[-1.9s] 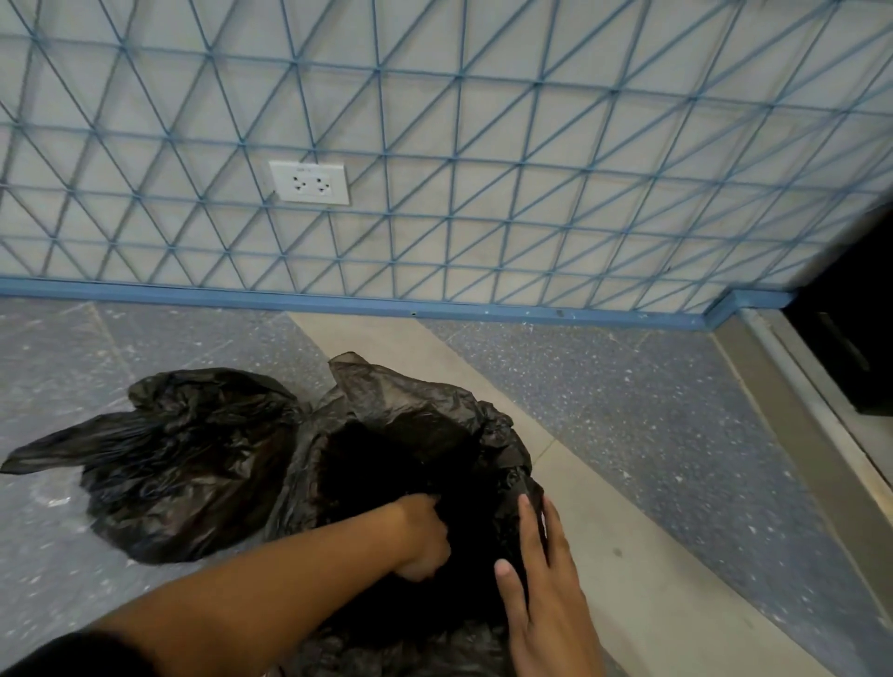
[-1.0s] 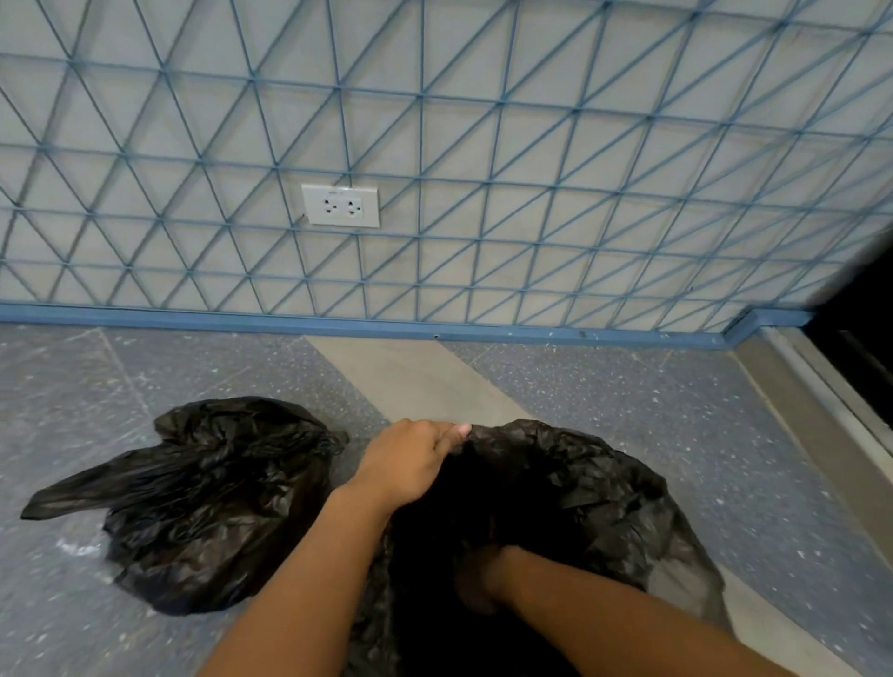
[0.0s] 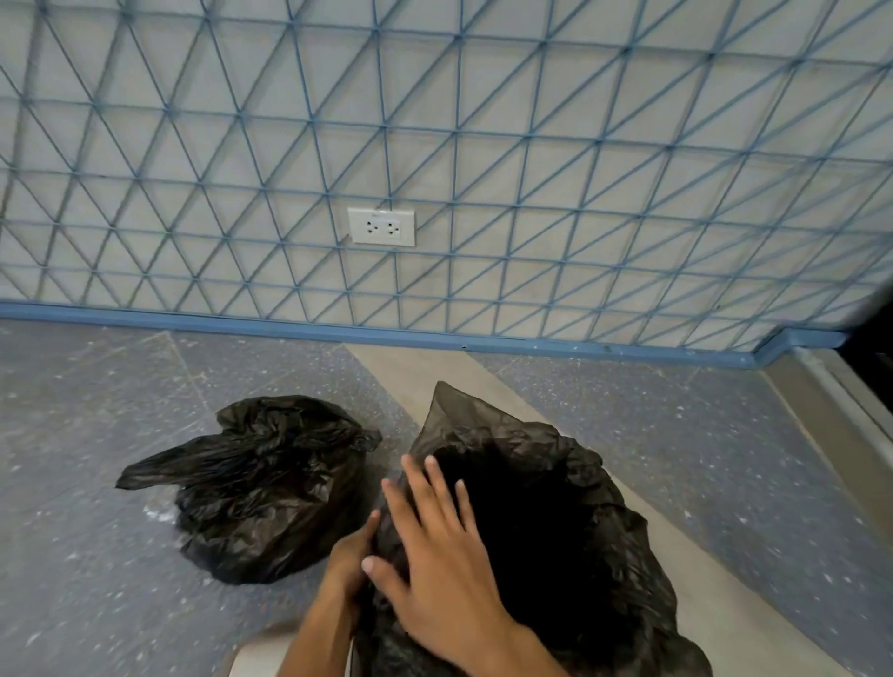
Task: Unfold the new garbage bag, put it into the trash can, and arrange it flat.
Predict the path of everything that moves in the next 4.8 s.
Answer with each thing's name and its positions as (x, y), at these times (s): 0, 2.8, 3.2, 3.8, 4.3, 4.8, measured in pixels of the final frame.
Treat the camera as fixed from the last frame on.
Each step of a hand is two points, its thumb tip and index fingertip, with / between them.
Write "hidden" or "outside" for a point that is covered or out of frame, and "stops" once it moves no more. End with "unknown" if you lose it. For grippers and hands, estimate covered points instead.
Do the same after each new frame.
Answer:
black bin liner bag: (530, 551) hidden hidden hidden (500, 567) (503, 557)
small trash can: (516, 572) hidden hidden hidden (506, 595) (503, 579)

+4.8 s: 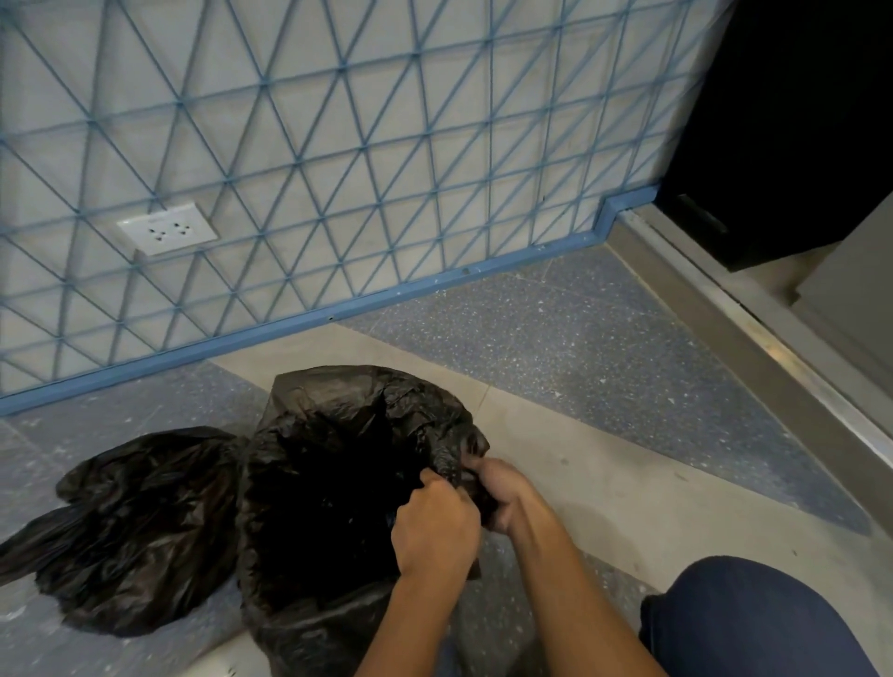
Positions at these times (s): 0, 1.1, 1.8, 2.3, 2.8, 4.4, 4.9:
black bin liner bag: (356, 510) (344, 498) (345, 496) (347, 495) (361, 501) (370, 521) (370, 521)
left hand: (453, 481)/(426, 476) (431, 444)/(400, 378) (319, 367)/(287, 376) unknown
right hand: (455, 457)/(442, 476) (439, 397)/(425, 429) (324, 461)/(301, 408) (328, 477)/(311, 411) (314, 462)/(300, 405) (492, 467)/(484, 439) unknown

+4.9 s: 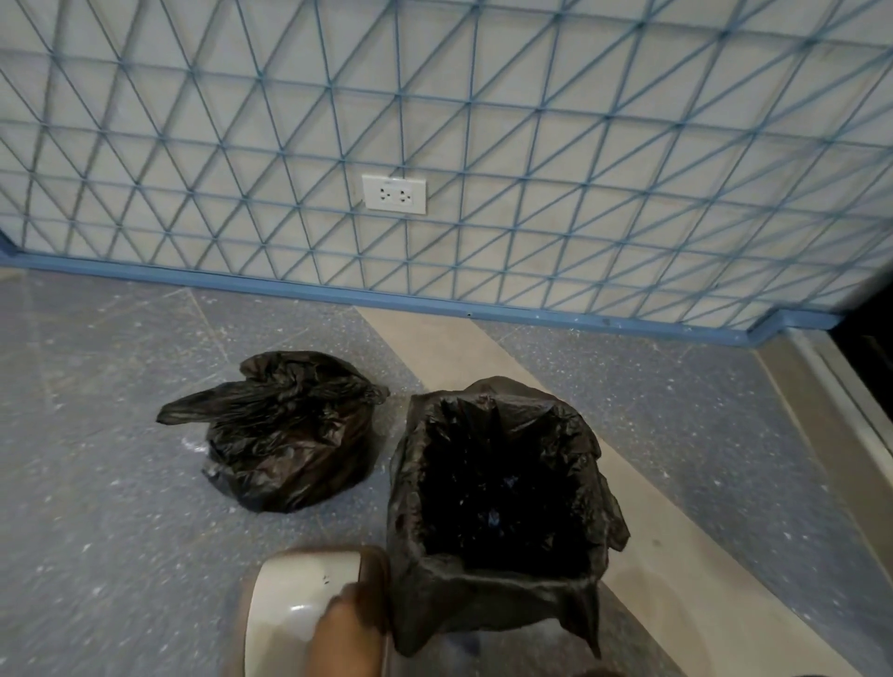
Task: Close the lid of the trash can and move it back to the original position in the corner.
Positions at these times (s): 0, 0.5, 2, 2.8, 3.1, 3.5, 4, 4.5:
black bin liner bag: (502, 510) (502, 510) (502, 510) (502, 510) (502, 510) (501, 605) (513, 657) outside
small trash can: (500, 516) (500, 516) (500, 516) (500, 516) (500, 516) (505, 586) (518, 634) outside
white and beige swing lid: (304, 621) (289, 636) (522, 463) (518, 476) (519, 474) (516, 481) (542, 491) outside

